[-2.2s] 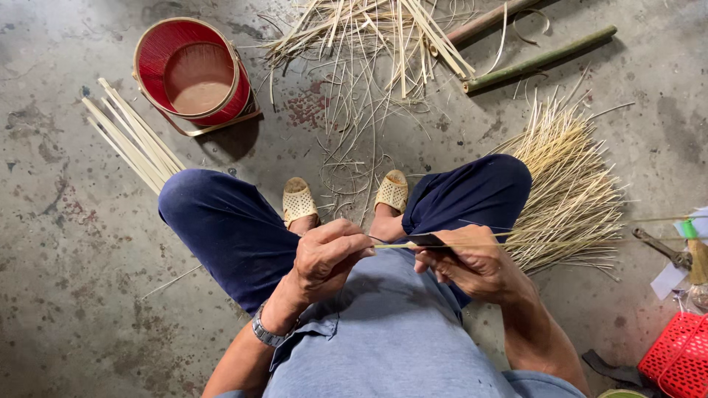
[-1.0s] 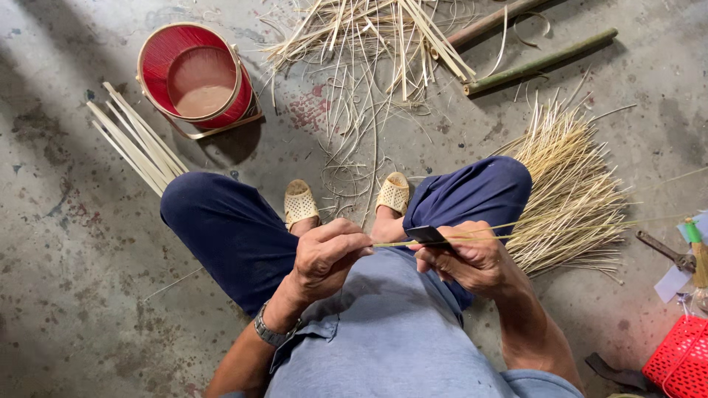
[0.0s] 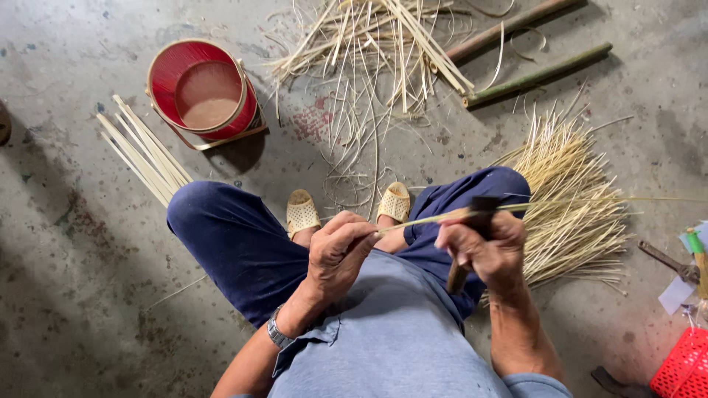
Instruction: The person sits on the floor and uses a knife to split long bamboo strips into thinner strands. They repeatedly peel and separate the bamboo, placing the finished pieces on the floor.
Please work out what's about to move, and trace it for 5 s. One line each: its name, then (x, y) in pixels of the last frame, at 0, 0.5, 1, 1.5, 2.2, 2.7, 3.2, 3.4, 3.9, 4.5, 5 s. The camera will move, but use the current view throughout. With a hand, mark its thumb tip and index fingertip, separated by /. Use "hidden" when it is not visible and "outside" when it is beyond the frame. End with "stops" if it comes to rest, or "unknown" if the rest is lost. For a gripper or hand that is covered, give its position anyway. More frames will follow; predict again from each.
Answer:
dark knife with wooden handle: (470, 238) (446, 222) (437, 220) (432, 217) (466, 197) (424, 192) (434, 190) (436, 190) (420, 195) (430, 197) (414, 198)
long thin bamboo strip: (514, 207) (493, 126) (486, 115) (500, 111) (471, 80) (491, 76) (498, 102) (498, 103) (489, 97) (514, 111) (498, 100)
thin split bamboo strand: hidden (476, 119) (469, 106) (445, 94) (439, 63) (432, 62) hidden hidden hidden (454, 65) (471, 66)
left hand: (379, 237)/(378, 231) (390, 234)/(393, 225) (387, 219)/(390, 216) (380, 210)/(382, 210) (370, 205)/(369, 205) (367, 200)/(366, 200) (356, 187)/(359, 190) (357, 186)/(361, 187) (359, 188)/(373, 192) (345, 184)/(355, 189) (354, 186)/(364, 203)
right hand: (450, 225)/(442, 221) (427, 200)/(426, 197) (418, 198)/(413, 198) (416, 190)/(410, 191) (473, 162)/(456, 153) (410, 161)/(406, 164) (418, 163)/(414, 165) (419, 164)/(413, 166) (400, 170)/(395, 169) (413, 175)/(407, 174) (390, 175)/(386, 172)

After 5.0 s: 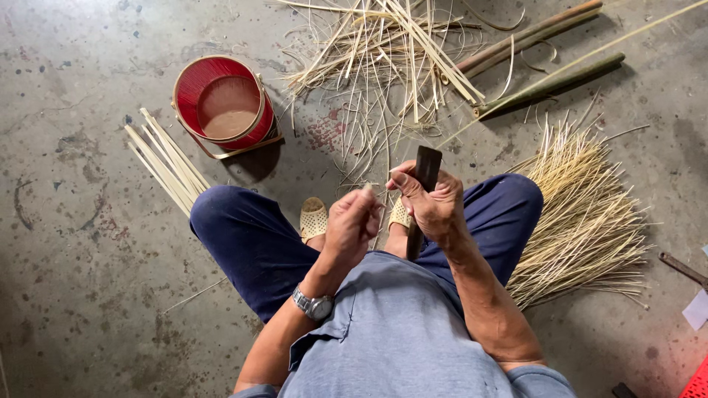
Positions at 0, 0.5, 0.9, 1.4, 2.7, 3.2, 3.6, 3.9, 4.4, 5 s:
dark knife with wooden handle: (423, 199) (438, 191) (444, 196) (428, 212) (584, 238) (550, 241) (509, 239) (495, 241) (498, 231) (455, 230)
long thin bamboo strip: (503, 103) (516, 110) (474, 107) (418, 140) (227, 101) (576, 164) (522, 155) (495, 153) (516, 152) (443, 102)
thin split bamboo strand: (476, 72) (449, 82) (431, 96) (421, 117) (619, 181) hidden hidden hidden hidden hidden
left hand: (364, 189)/(374, 205) (358, 182)/(368, 182) (335, 175)/(346, 176) (389, 157)/(412, 152) (233, 130)/(251, 126) (496, 212)/(509, 167) (474, 192)/(483, 174) (465, 183)/(472, 177) (399, 159)/(397, 153) (431, 156)/(448, 146)
right hand: (399, 178)/(395, 174) (419, 171)/(419, 159) (425, 177)/(418, 162) (406, 195)/(395, 186) (580, 204)/(577, 200) (540, 211)/(531, 199) (498, 206)/(491, 196) (480, 211)/(472, 200) (490, 194)/(490, 197) (432, 201)/(429, 197)

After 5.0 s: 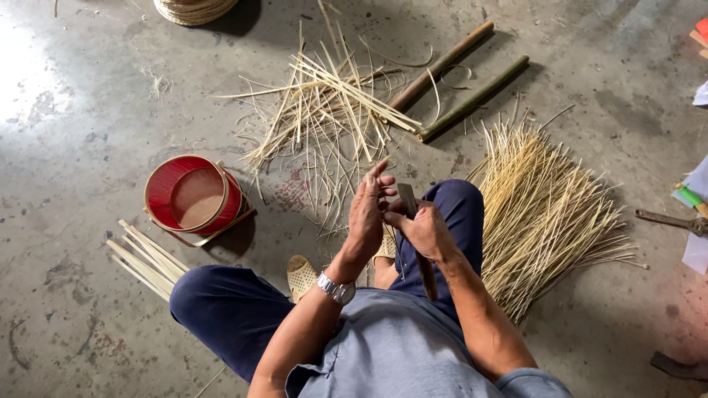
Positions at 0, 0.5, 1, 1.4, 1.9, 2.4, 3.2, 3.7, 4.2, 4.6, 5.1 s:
dark knife with wooden handle: (417, 235) (435, 233) (555, 227) (526, 236) (404, 258) (409, 211) (403, 209) (411, 210) (380, 212) (357, 225) (411, 220)
long thin bamboo strip: (365, 127) (398, 128) (572, 175) hidden hidden hidden hidden hidden hidden hidden hidden
narrow greenish bamboo strip: (364, 224) (364, 224) (364, 224) (364, 224) (364, 224) (364, 224) (356, 213) (371, 202) (368, 174) (327, 183) (317, 225)
left hand: (370, 176)/(386, 162) (400, 178)/(412, 155) (334, 237)/(335, 238) (329, 248)/(329, 249) (347, 242)/(343, 243) (365, 230)/(358, 235) (364, 230)/(359, 230) (374, 233)/(374, 230) (341, 248)/(335, 227) (322, 197)/(307, 170) (322, 238)/(319, 222)
right hand: (387, 215)/(384, 213) (409, 211)/(407, 208) (544, 196)/(545, 201) (524, 195)/(513, 198) (384, 234)/(375, 239) (400, 196)/(388, 205) (393, 204)/(383, 210) (398, 188)/(391, 190) (360, 208)/(358, 208) (334, 228)/(340, 227) (407, 198)/(388, 202)

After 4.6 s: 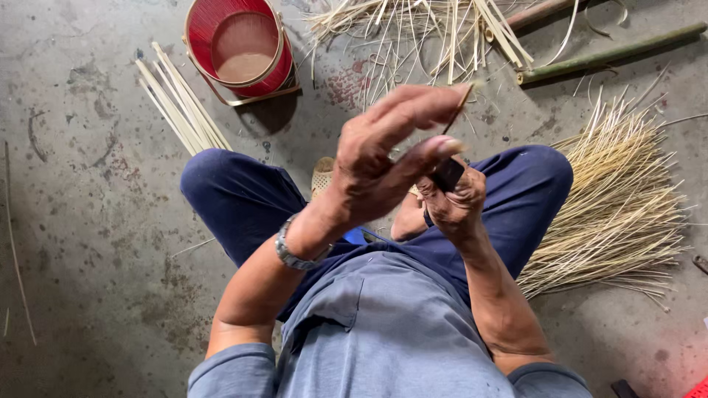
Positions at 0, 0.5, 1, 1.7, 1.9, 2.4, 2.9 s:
dark knife with wooden handle: (442, 182) (510, 206) (499, 260) (490, 257) (467, 273) (448, 281) (445, 280)
narrow greenish bamboo strip: (451, 124) (418, 180) (370, 207) (379, 213) (386, 220) (389, 239) (391, 238)
left hand: (449, 146)/(453, 101) (410, 190)/(422, 173) (442, 248)/(468, 237) (434, 248)/(439, 230) (434, 265)/(438, 247) (434, 281)/(438, 259) (432, 279)/(435, 258)
right hand: (413, 174)/(420, 174) (525, 181)/(488, 170) (467, 251)/(465, 250) (479, 260)/(468, 244) (460, 278)/(457, 260) (451, 291)/(447, 270) (448, 290)/(445, 271)

